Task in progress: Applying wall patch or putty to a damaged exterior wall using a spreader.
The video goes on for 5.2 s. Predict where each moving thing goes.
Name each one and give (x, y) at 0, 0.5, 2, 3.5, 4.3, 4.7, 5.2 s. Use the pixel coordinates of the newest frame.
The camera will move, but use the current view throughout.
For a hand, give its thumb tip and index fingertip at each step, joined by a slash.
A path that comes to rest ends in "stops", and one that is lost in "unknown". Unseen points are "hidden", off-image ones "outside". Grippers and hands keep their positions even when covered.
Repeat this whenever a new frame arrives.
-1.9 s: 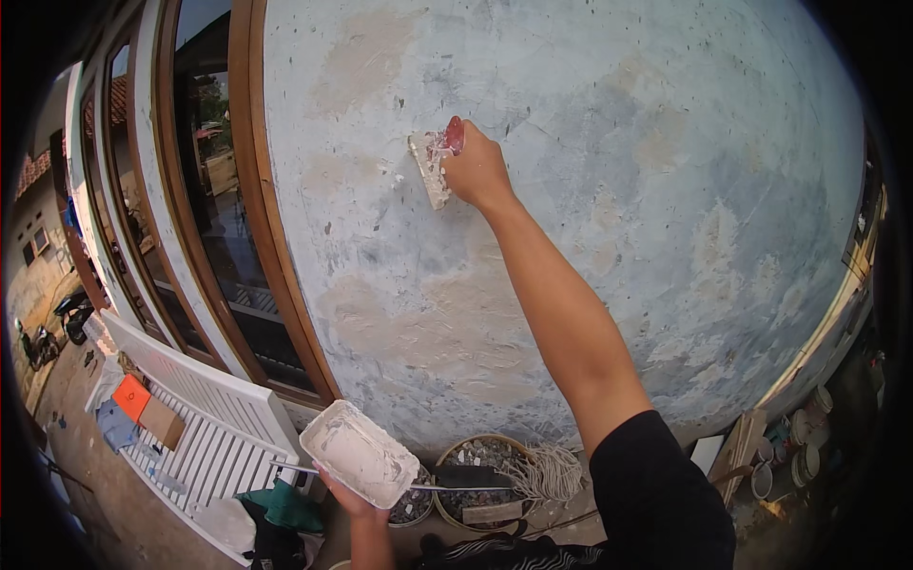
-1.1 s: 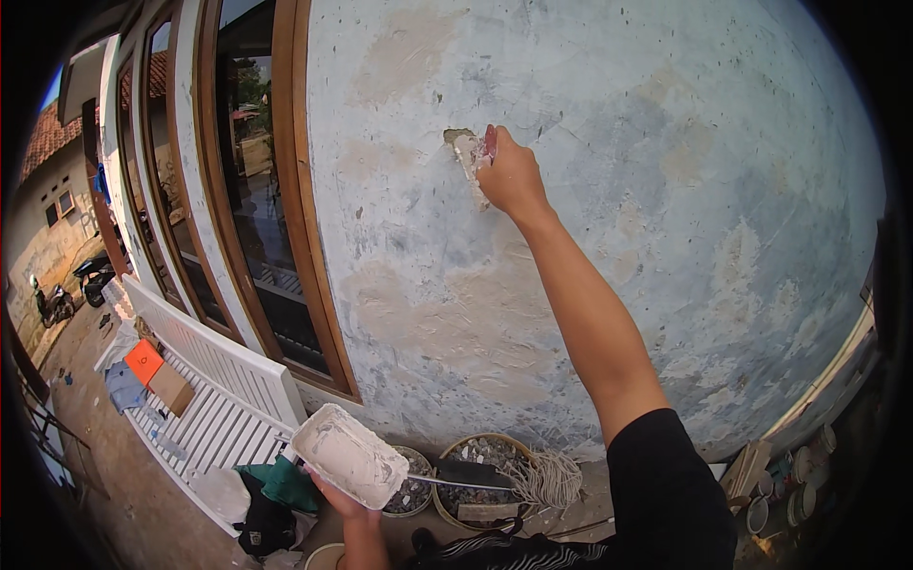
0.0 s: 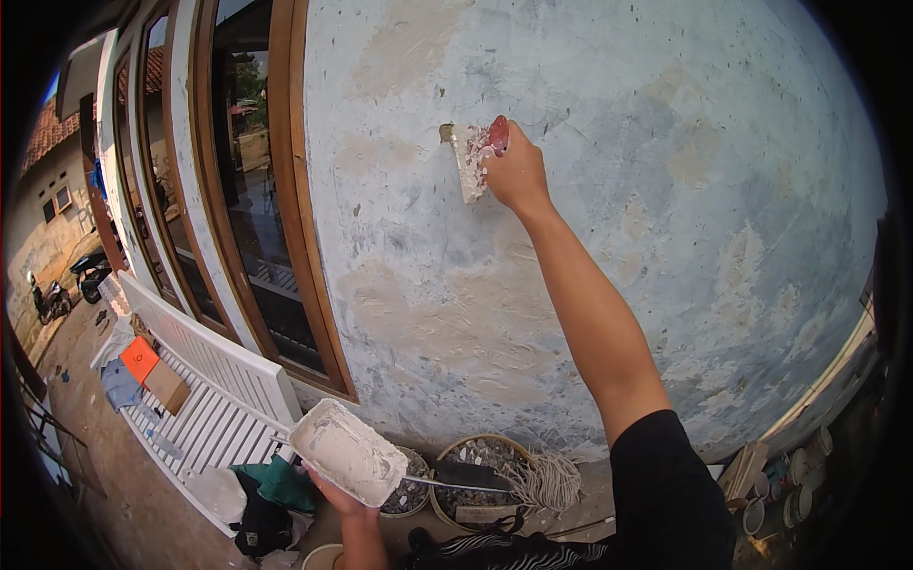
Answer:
red plastic putty spreader: (478, 155) (464, 156) (523, 457) (545, 460) (551, 457) (543, 461) (556, 452)
rectangular plastic tub of putty: (348, 453) (352, 453) (475, 481) (501, 477) (512, 478) (513, 485) (521, 496)
left hand: (303, 459)/(322, 427) (305, 458)/(324, 427) (425, 474)/(462, 446) (450, 472)/(482, 446) (465, 472)/(494, 448) (471, 467)/(503, 455) (477, 470)/(519, 459)
right hand: (484, 151)/(493, 135) (476, 155)/(485, 140) (526, 464)/(535, 441) (549, 465)/(561, 445) (557, 466)/(571, 442) (550, 472)/(562, 450) (566, 460)/(560, 440)

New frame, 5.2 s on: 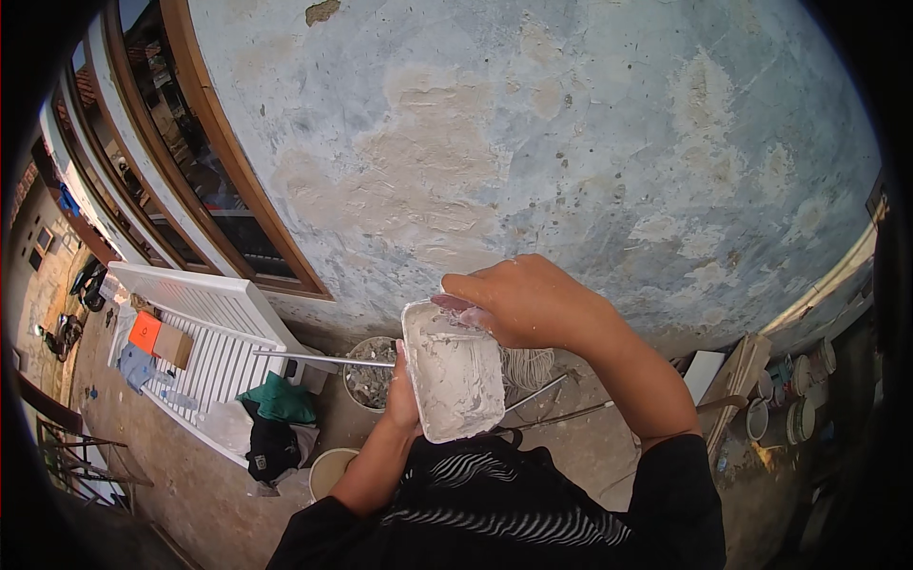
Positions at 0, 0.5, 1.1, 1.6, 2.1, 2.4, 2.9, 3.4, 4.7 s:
red plastic putty spreader: (458, 311) (443, 359) (442, 325) (432, 343) (423, 318) (411, 349) (427, 322) (430, 333) (431, 184)
rectangular plastic tub of putty: (452, 370) (452, 376) (448, 376) (439, 371) (439, 374) (436, 374) (406, 343) (414, 346) (318, 321)
left hand: (395, 341)/(449, 328) (397, 345)/(449, 335) (394, 342)/(441, 330) (382, 341)/(432, 329) (385, 341)/(429, 325) (382, 341)/(431, 329) (347, 334)/(392, 308) (358, 339)/(398, 319) (277, 318)/(312, 292)
right hand: (473, 320)/(461, 295) (464, 355)/(438, 354) (465, 324)/(436, 324) (456, 335)/(436, 333) (445, 319)/(421, 313) (435, 346)/(411, 343) (436, 336)/(439, 310) (426, 332)/(420, 312) (449, 187)/(444, 179)

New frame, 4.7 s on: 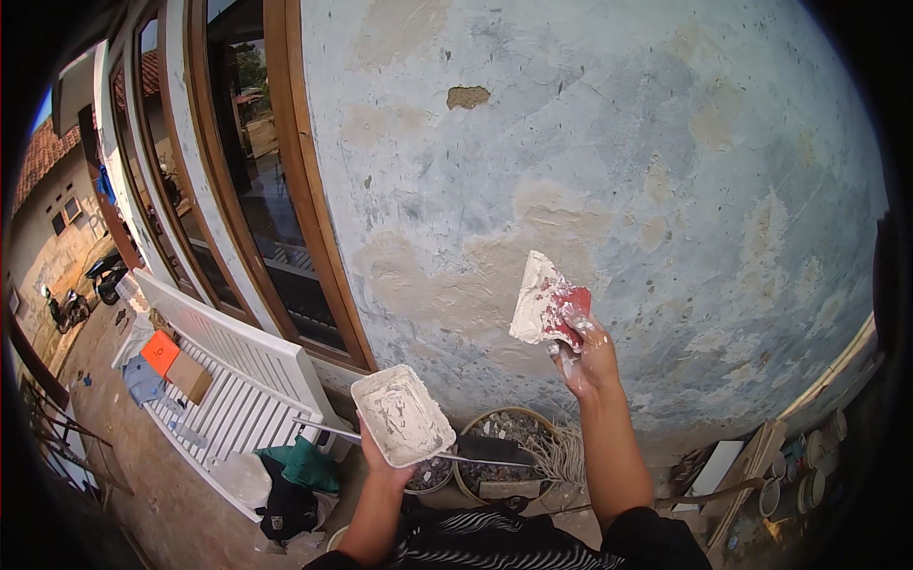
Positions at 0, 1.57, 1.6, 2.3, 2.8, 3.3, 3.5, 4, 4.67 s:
red plastic putty spreader: (549, 305) (471, 104) (471, 106) (478, 101) (470, 97) (462, 137) (473, 92) (448, 155) (501, 48)
rectangular plastic tub of putty: (402, 416) (358, 355) (358, 353) (351, 362) (353, 359) (352, 365) stops
left hand: (357, 408)/(397, 386) (334, 350)/(355, 336) (337, 351)/(354, 335) (322, 350)/(350, 338) (327, 349)/(353, 337) (320, 353)/(350, 338) (324, 359)/(351, 348) (329, 356)/(357, 344) (321, 358)/(348, 345)
right hand: (568, 311)/(560, 302) (477, 134)/(476, 128) (477, 137)/(476, 131) (502, 121)/(490, 115) (479, 121)/(481, 118) (487, 150)/(483, 148) (497, 112)/(490, 106) (471, 169)/(467, 166) (518, 65)/(513, 60)

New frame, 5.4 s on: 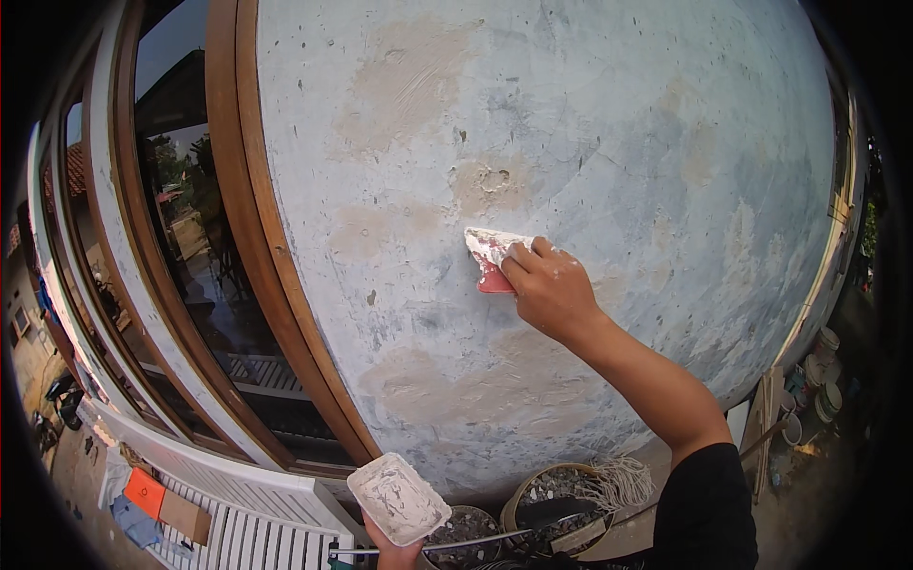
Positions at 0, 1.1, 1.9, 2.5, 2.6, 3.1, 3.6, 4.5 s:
red plastic putty spreader: (496, 254) (501, 248) (520, 113) (490, 232) (485, 259) (511, 180) (471, 250) (480, 207)
right hand: (521, 277)/(516, 269) (517, 274)/(512, 270) (543, 125)/(541, 127) (497, 263)/(500, 261) (496, 284)/(498, 279) (522, 209)/(524, 210) (494, 259)/(494, 259) (501, 204)/(505, 198)

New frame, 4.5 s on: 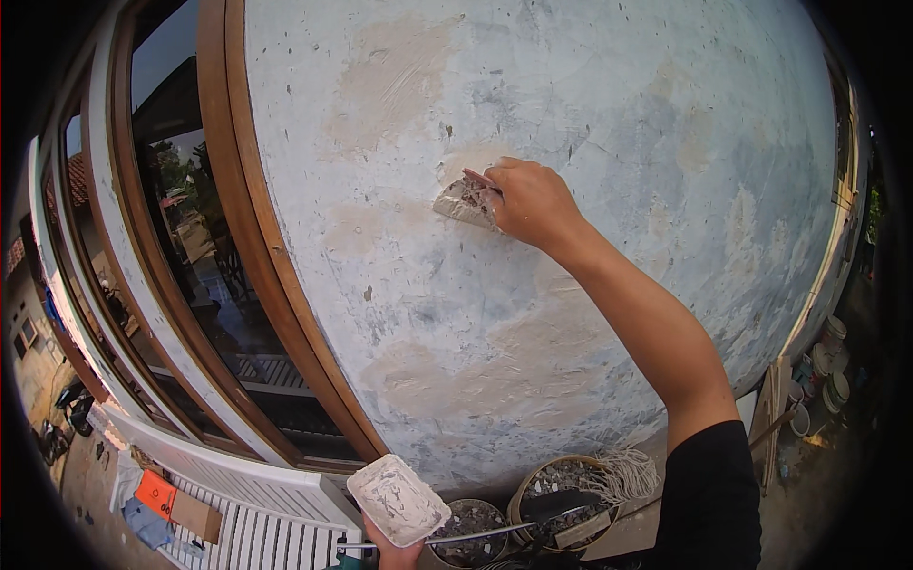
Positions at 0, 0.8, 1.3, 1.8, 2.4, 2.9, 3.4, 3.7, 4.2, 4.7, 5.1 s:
red plastic putty spreader: (471, 199) (485, 167) (466, 258) (497, 119) (458, 263) (467, 261) (494, 174) (542, 108) (529, 139) (508, 153) (488, 157)
right hand: (492, 195)/(496, 189) (496, 198)/(496, 197) (487, 265)/(485, 262) (528, 136)/(526, 136) (484, 282)/(483, 277) (476, 291)/(477, 288) (510, 169)/(516, 165) (550, 109)/(555, 107) (539, 134)/(544, 130) (520, 151)/(526, 147) (509, 182)/(506, 178)

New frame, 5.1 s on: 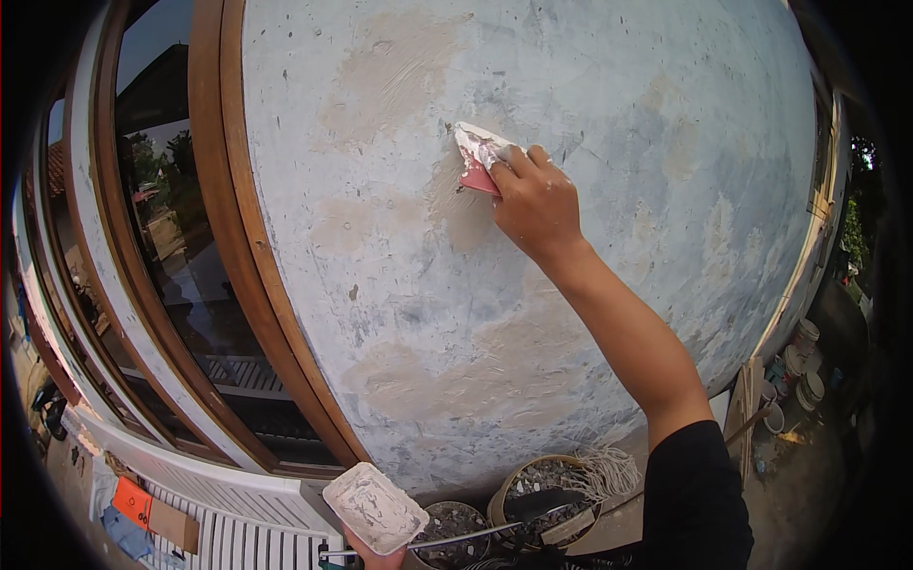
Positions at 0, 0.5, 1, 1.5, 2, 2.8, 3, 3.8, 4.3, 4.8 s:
red plastic putty spreader: (484, 157) (442, 268) (452, 264) (497, 186) (517, 175) (501, 186) (547, 172) (519, 137) (428, 311) (470, 208)
rectangular plastic tub of putty: (375, 507) (382, 507) (387, 510) (382, 514) (376, 514) (368, 519) (364, 523) (371, 517) (371, 520) (379, 514)
left hand: (340, 509)/(361, 486) (348, 505)/(369, 480) (347, 514)/(372, 488) (346, 515)/(366, 491) (340, 516)/(359, 491) (334, 524)/(351, 501) (331, 527)/(348, 504) (337, 518)/(354, 494) (338, 521)/(354, 497) (345, 512)/(363, 489)
right hand: (503, 182)/(501, 178) (469, 286)/(466, 282) (472, 285)/(468, 282) (505, 186)/(512, 192) (523, 169)/(525, 175) (513, 178)/(523, 180) (558, 168)/(562, 169) (530, 157)/(533, 155) (456, 324)/(458, 322) (478, 245)/(480, 243)

